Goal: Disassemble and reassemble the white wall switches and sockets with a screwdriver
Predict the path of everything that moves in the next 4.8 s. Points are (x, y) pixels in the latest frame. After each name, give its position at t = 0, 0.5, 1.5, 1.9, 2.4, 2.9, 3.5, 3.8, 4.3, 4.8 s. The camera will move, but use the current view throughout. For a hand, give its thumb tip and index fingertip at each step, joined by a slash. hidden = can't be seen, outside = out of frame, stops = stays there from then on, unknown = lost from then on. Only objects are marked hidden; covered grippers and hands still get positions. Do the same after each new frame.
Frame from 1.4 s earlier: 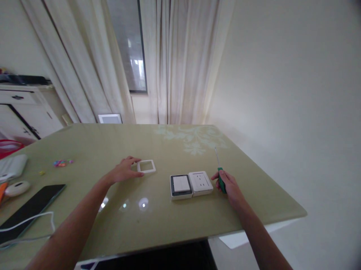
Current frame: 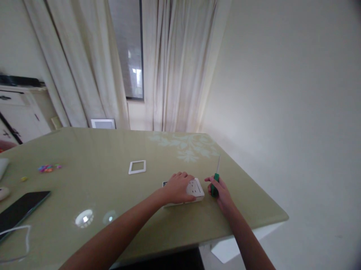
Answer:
green-handled screwdriver: (217, 178) (217, 178) (215, 178) (199, 182) (176, 198) (177, 201) (165, 192) (176, 196) (178, 204) (166, 189)
wall switch body: (168, 189) (168, 189) (168, 189) (154, 207) (146, 207) (146, 208) (147, 208) stops
white square cover frame: (195, 187) (189, 174) (172, 167) (169, 169) stops
white switch rocker: (176, 190) (176, 190) (176, 190) (157, 203) (150, 204) (149, 207) (149, 206) stops
white switch rocker: (169, 191) (169, 191) (169, 191) (150, 204) (144, 208) (145, 209) hidden hidden hidden hidden
left hand: (195, 201)/(194, 182) (188, 185)/(187, 166) (176, 166)/(175, 160) (156, 214)/(164, 195) (155, 211)/(157, 193) (151, 213)/(157, 198) (154, 210)/(157, 200) (154, 208)/(157, 198) (153, 207)/(154, 196) (152, 207)/(153, 198)
right hand: (210, 177)/(209, 181) (211, 177)/(208, 181) (211, 174)/(206, 181) (201, 184)/(197, 173) (180, 202)/(169, 201) (181, 205)/(170, 205) (168, 196)/(163, 198) (174, 204)/(170, 199) (176, 210)/(173, 203) (169, 194)/(163, 194)

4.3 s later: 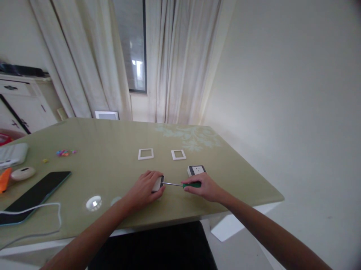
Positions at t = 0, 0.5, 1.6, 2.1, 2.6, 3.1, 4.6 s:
green-handled screwdriver: (186, 185) (176, 171) (186, 188) (182, 188) (171, 176) (177, 185) (181, 186)
wall switch body: (158, 184) (158, 185) (161, 188) (154, 188) (159, 188) (158, 187) (150, 186)
white switch rocker: (159, 183) (158, 184) (159, 181) (138, 168) stops
white switch rocker: hidden hidden hidden (150, 184) hidden hidden (146, 170)
left hand: (163, 187)/(164, 179) (162, 187)/(163, 180) (164, 184)/(161, 171) (146, 171)/(143, 162) (162, 176)/(167, 180) (160, 176)/(162, 181) (144, 173)/(146, 167)
right hand: (184, 189)/(181, 185) (178, 175)/(173, 175) (184, 192)/(181, 186) (181, 191)/(179, 185) (170, 180)/(167, 180) (173, 189)/(171, 185) (182, 186)/(178, 183)

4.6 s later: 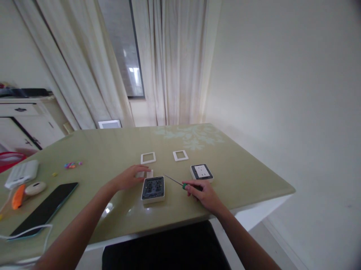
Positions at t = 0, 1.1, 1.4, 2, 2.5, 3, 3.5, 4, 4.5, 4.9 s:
green-handled screwdriver: (184, 186) (176, 167) (164, 152) (169, 150) (170, 152) (168, 141) (167, 143) stops
wall switch body: (153, 189) (153, 189) (153, 189) (153, 189) (153, 189) (160, 176) stops
white switch rocker: (149, 174) (144, 173) (144, 172) (144, 172) stops
left hand: (147, 176)/(149, 171) (144, 175)/(144, 171) (144, 175)/(144, 174) (144, 176)/(144, 173) (146, 175)/(150, 169) (163, 183)/(165, 166) (162, 187)/(163, 167) stops
right hand: (185, 187)/(181, 184) (178, 168)/(174, 161) (166, 154)/(161, 146) (164, 155)/(165, 145) (163, 158)/(164, 149) (167, 145)/(164, 135) (167, 147)/(162, 135) (167, 148)/(161, 137) (167, 148)/(161, 137) (167, 150)/(162, 142)

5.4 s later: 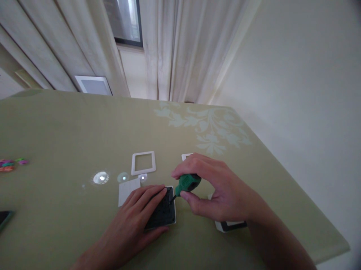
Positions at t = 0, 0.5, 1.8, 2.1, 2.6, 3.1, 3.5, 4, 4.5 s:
green-handled screwdriver: (184, 185) (184, 187) (182, 199) (184, 190) (181, 204) (189, 185) (184, 193) (193, 185) (190, 200)
left hand: (161, 219)/(167, 191) (162, 220)/(167, 191) (163, 220)/(168, 190) (163, 219)/(168, 190) (162, 220)/(167, 191) (156, 220)/(164, 190) (156, 219)/(163, 189) (157, 218)/(160, 184) (157, 220)/(162, 186)
right hand: (184, 192)/(174, 179) (177, 200)/(173, 183) (174, 206)/(178, 200) (171, 196)/(183, 191) (178, 208)/(170, 202) (181, 186)/(185, 184) (183, 191)/(178, 185) (191, 183)/(190, 181) (182, 200)/(176, 188)

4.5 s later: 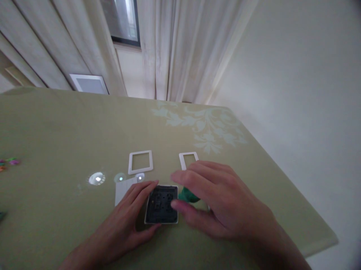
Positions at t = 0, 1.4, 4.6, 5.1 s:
green-handled screwdriver: (187, 196) (173, 194) hidden (170, 200)
wall switch body: (161, 205) (162, 206) (163, 197) (162, 208)
left hand: (154, 218)/(159, 185) (161, 219)/(161, 200) (159, 217)/(163, 196) (159, 219)/(165, 197)
right hand: (179, 196)/(174, 185) (173, 198)/(163, 192) (161, 217)/(157, 210) (166, 203)/(162, 190)

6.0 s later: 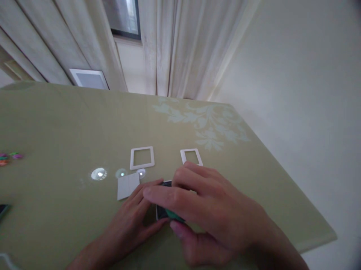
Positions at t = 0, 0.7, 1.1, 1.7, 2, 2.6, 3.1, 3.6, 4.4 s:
green-handled screwdriver: (174, 215) (181, 182) (163, 197) (158, 190) (163, 196) (162, 194) (202, 165) (190, 167) (193, 182)
wall switch body: (164, 205) (169, 205) (162, 211) (170, 200) (170, 202) (171, 199) (167, 201) (166, 201) (169, 208)
left hand: (162, 214)/(167, 191) (160, 212)/(166, 187) (158, 198)/(167, 198) (164, 194)/(160, 196) (163, 197)/(161, 201) (164, 198)/(160, 205) (165, 212)/(165, 181) (161, 211)/(165, 182) (167, 199)/(176, 186)
right hand: (173, 209)/(158, 191) (173, 207)/(153, 193) (167, 206)/(136, 185) (155, 209)/(136, 170) (152, 216)/(131, 171) (151, 217)/(135, 168) (185, 179)/(185, 137) (179, 179)/(173, 143) (172, 198)/(162, 168)

